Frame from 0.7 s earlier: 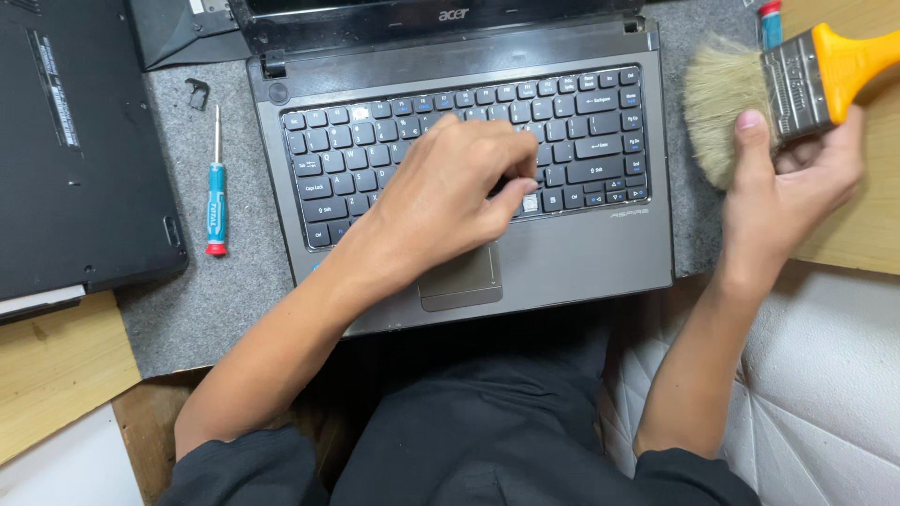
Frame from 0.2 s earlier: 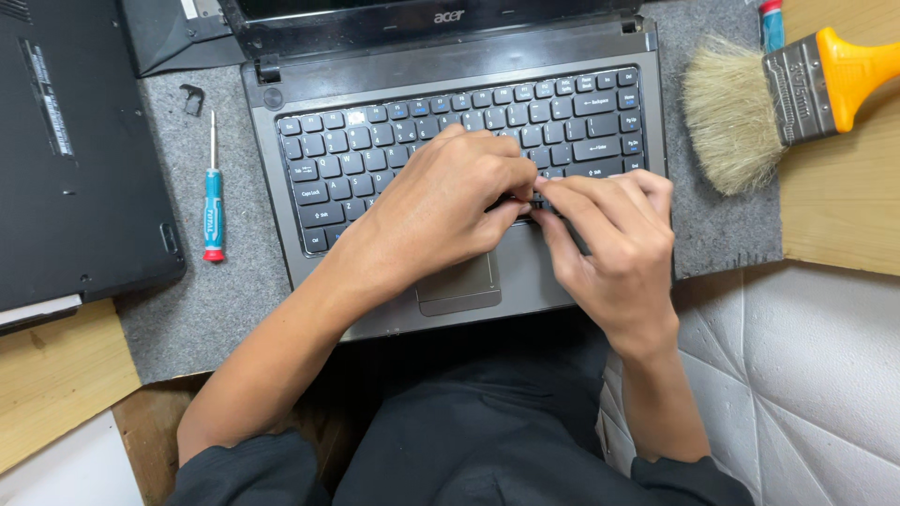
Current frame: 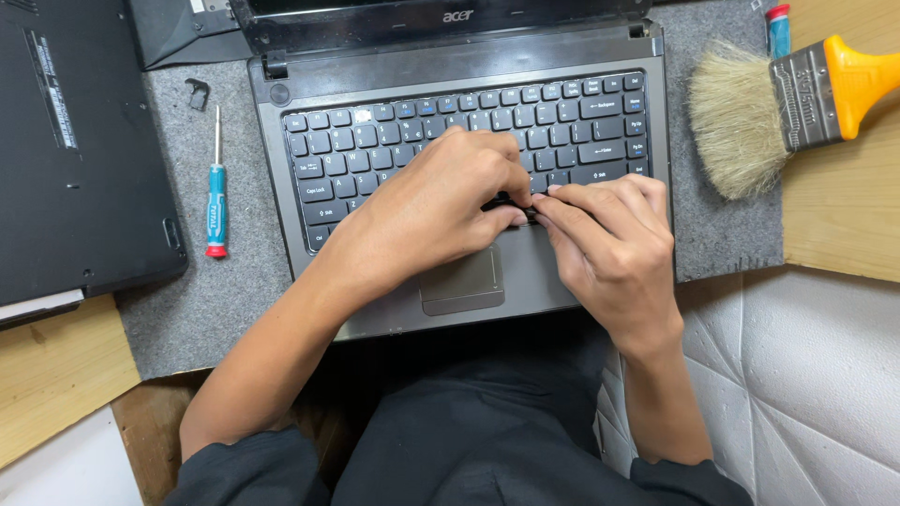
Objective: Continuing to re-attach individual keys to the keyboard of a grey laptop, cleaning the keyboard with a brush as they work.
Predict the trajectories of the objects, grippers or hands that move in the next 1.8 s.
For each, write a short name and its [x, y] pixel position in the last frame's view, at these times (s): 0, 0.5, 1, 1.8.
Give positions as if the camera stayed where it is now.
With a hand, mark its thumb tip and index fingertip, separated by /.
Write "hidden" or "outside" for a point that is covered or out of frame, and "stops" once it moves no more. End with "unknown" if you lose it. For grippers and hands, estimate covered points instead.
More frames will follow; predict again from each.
left hand: [516, 218]/[521, 209] [513, 199]/[517, 209] [513, 199]/[517, 206] [526, 203]/[533, 191]
right hand: [547, 199]/[536, 202] [542, 211]/[536, 203] [525, 238]/[530, 207] [563, 218]/[573, 190]

